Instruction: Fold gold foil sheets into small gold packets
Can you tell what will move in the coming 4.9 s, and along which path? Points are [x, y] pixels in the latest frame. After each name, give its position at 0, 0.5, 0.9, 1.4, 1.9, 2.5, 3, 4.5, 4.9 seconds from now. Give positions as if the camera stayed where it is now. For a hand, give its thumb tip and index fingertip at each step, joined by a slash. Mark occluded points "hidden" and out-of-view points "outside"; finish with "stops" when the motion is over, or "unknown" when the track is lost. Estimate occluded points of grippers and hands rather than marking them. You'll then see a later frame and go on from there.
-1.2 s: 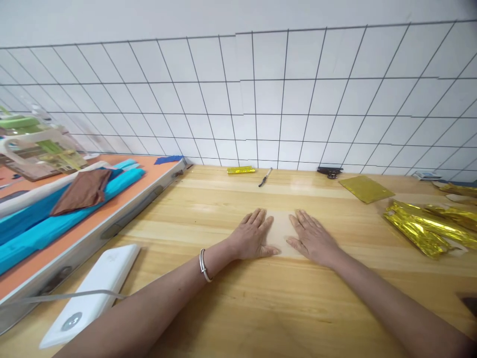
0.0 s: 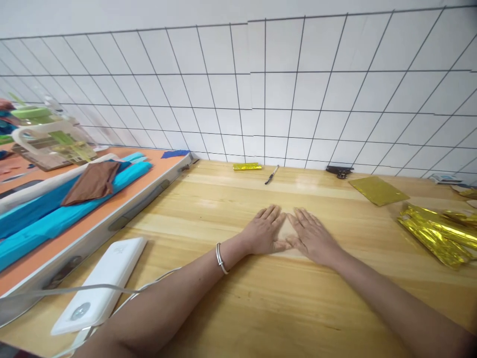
gold foil sheet with tan paper backing: [287, 231] [286, 233] [294, 232] [297, 232] [294, 226] [291, 223] [295, 225] [290, 223] [289, 227]
left hand: [289, 247]/[286, 215] [272, 255]/[273, 214] [298, 254]/[298, 220] [287, 256]/[291, 221] [281, 242]/[287, 217] [275, 239]/[282, 228] [274, 223]/[267, 228] [301, 265]/[298, 231] [283, 250]/[284, 232]
right hand: [289, 239]/[289, 215] [297, 246]/[296, 218] [296, 244]/[296, 218] [327, 228]/[318, 211] [312, 242]/[301, 233] [311, 225]/[304, 226] [314, 224]/[308, 223] [294, 250]/[291, 223] [301, 252]/[301, 224]

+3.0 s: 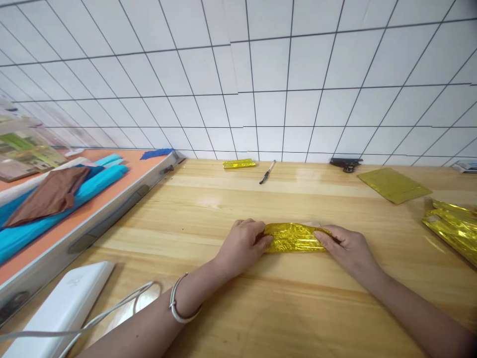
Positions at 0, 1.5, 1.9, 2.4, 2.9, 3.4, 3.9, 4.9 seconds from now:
gold foil sheet with tan paper backing: [295, 238] [289, 235] [288, 239] [295, 240] [284, 236] [285, 221] [287, 218] [282, 218]
left hand: [269, 236]/[260, 243] [305, 297]/[300, 245] [280, 274]/[282, 246] [281, 256]/[290, 232] [281, 253]/[283, 226] [280, 248]/[284, 220] [271, 260]/[277, 230] [279, 222]/[274, 215]
right hand: [319, 235]/[312, 233] [295, 270]/[290, 234] [304, 271]/[303, 234] [277, 273]/[283, 232] [281, 255]/[283, 222] [278, 244]/[279, 213] [299, 258]/[295, 225] [286, 232]/[284, 210]

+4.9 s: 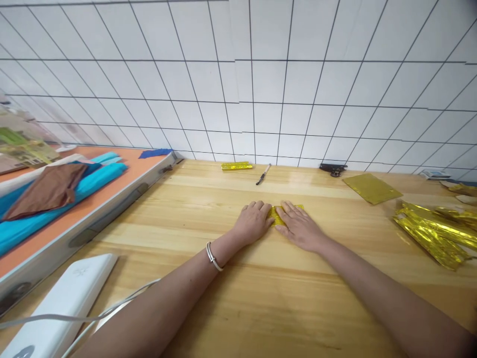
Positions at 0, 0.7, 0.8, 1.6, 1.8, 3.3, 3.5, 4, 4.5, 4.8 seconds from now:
gold foil sheet with tan paper backing: [277, 215] [281, 216] [280, 216] [286, 216] [284, 201] [283, 229] stops
left hand: [274, 218]/[270, 212] [271, 226]/[269, 203] [271, 227]/[269, 204] [269, 219]/[270, 212] [264, 211]/[268, 213] [264, 231]/[267, 228] [270, 241]/[281, 239] [268, 274]/[278, 238] [287, 272]/[290, 240] [286, 270]/[291, 243]
right hand: [280, 227]/[279, 208] [298, 220]/[299, 201] [298, 221]/[302, 200] [305, 215]/[307, 214] [311, 216]/[307, 216] [304, 233]/[302, 230] [306, 233]/[301, 225] [294, 276]/[287, 241] [303, 267]/[295, 251] [305, 252]/[295, 236]

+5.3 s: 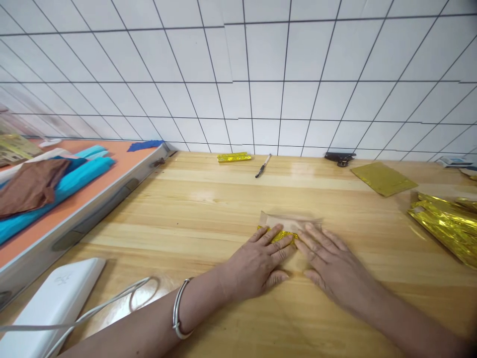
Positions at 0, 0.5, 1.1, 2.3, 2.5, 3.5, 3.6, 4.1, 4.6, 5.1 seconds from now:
left hand: [289, 278]/[298, 247] [280, 276]/[284, 246] [283, 262]/[281, 253] [282, 255]/[287, 226] [284, 260]/[284, 225] [286, 274]/[277, 231] [284, 274]/[275, 229] [268, 251]/[271, 222] [266, 260]/[271, 223] [280, 281]/[279, 233]
right hand: [307, 264]/[297, 239] [330, 267]/[317, 250] [319, 232]/[304, 224] [302, 254]/[301, 229] [304, 254]/[300, 230] [286, 251]/[286, 221] [289, 251]/[290, 220] [296, 252]/[297, 219] [296, 253]/[291, 224] [301, 253]/[295, 222]

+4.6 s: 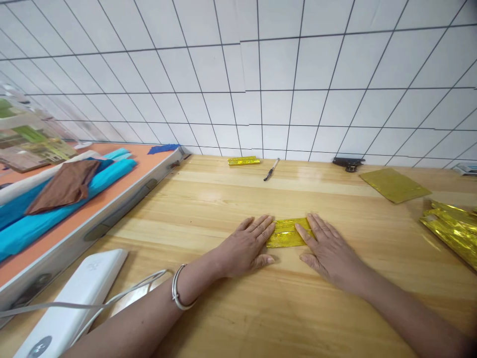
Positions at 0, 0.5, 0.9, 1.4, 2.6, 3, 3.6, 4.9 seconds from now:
gold foil sheet with tan paper backing: [288, 233] [290, 233] [295, 233] [297, 232] [295, 232] [293, 234] [285, 237] [289, 225]
left hand: [273, 261]/[278, 225] [286, 282]/[286, 235] [286, 283]/[287, 236] [288, 282]/[289, 236] [279, 259]/[285, 235] [286, 278]/[287, 243] [298, 296]/[287, 249] [297, 277]/[302, 245]
right hand: [303, 256]/[298, 227] [307, 256]/[302, 226] [317, 247]/[312, 220] unknown

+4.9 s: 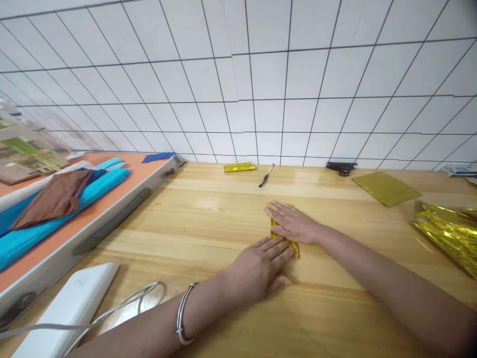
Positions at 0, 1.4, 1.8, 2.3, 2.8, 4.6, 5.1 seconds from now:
left hand: [292, 285]/[297, 251] [289, 289]/[299, 252] [278, 245]/[281, 222] [277, 256]/[280, 222] [274, 258]/[281, 221] [265, 257]/[276, 245] [271, 252]/[272, 250]
right hand: [273, 229]/[267, 209] [293, 233]/[284, 213] [292, 246]/[284, 213] [295, 253]/[284, 214] [296, 256]/[284, 213] [297, 250]/[292, 251] [297, 251]/[292, 250]

